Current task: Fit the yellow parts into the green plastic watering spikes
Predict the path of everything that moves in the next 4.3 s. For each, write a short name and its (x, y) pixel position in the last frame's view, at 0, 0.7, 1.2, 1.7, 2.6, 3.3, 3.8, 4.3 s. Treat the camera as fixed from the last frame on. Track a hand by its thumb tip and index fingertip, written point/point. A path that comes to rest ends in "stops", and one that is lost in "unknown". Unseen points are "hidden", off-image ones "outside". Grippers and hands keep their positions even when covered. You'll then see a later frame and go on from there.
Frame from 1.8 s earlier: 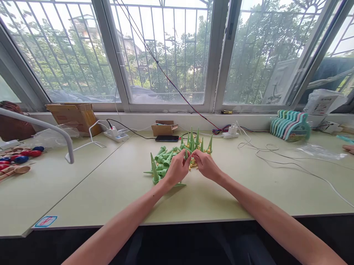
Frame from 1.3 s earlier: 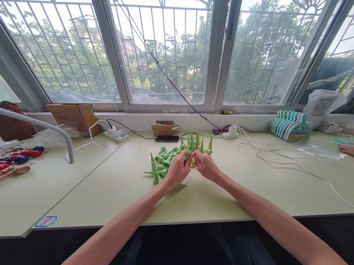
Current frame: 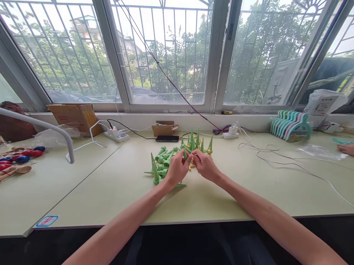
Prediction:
green plastic watering spike: (186, 155) (185, 154) (189, 156) (191, 156) (193, 157) (196, 161) (193, 156) (194, 156)
left hand: (192, 156)/(188, 160) (189, 154)/(188, 158) (191, 160)/(193, 158) (187, 152)/(187, 151) (191, 153)/(191, 152) (195, 160)/(193, 152) (195, 161)/(194, 153) (192, 155)/(191, 150)
right hand: (194, 156)/(192, 159) (191, 157)/(196, 164) (194, 155)/(198, 164) (197, 151)/(198, 160) (197, 152)/(200, 160) (198, 150)/(201, 160) stops

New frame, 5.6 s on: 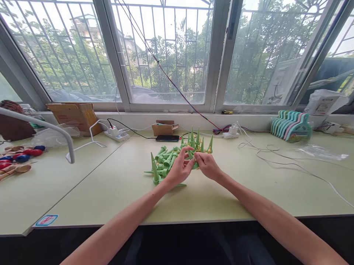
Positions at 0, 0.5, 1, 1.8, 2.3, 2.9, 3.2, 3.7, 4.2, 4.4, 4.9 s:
left hand: (196, 159)/(194, 151) (194, 160)/(194, 149) (185, 149)/(186, 151) (192, 153)/(190, 155) (194, 158)/(191, 154) stops

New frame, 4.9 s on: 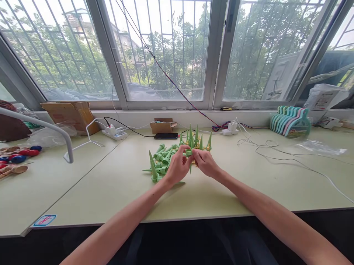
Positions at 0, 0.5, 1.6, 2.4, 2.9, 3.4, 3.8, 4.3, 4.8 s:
left hand: (192, 156)/(191, 151) (193, 156)/(191, 152) (193, 156)/(191, 152) (194, 155)/(190, 152) (192, 153)/(188, 150) (190, 150)/(188, 151) stops

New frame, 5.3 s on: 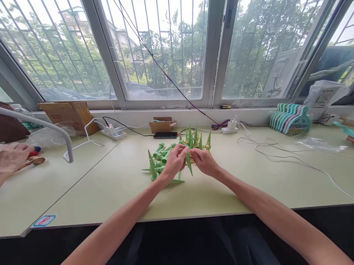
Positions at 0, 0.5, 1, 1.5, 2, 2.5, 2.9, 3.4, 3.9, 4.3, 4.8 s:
green plastic watering spike: (189, 160) (188, 159) (188, 159) (186, 153) (186, 153) (187, 162) (187, 154) (189, 161) (188, 160) (186, 155) (192, 154)
right hand: (191, 151)/(196, 160) (191, 151)/(196, 160) (191, 151)/(196, 160) (191, 150)/(194, 160) (191, 150)/(195, 160) (191, 152)/(194, 161) (192, 149)/(196, 160) (191, 150)/(196, 160) (191, 150)/(198, 160) (191, 149)/(197, 160) (195, 145)/(200, 156)

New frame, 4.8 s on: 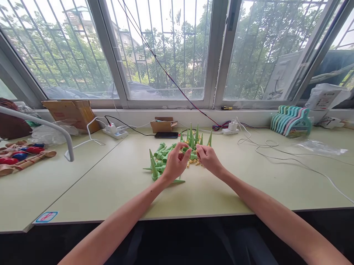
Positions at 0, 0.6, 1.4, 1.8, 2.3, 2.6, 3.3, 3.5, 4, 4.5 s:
green plastic watering spike: (193, 155) (185, 162) (186, 162) (186, 162) (188, 162) (188, 162) (189, 162) (190, 161) (190, 155) (192, 154)
right hand: (196, 145)/(201, 157) (191, 153)/(194, 159) (194, 149)/(194, 155) (194, 150)/(194, 153) (192, 152)/(192, 156) (192, 152)/(193, 156) (191, 152)/(193, 157) (191, 151)/(195, 159) (193, 149)/(197, 158) (196, 148)/(198, 155)

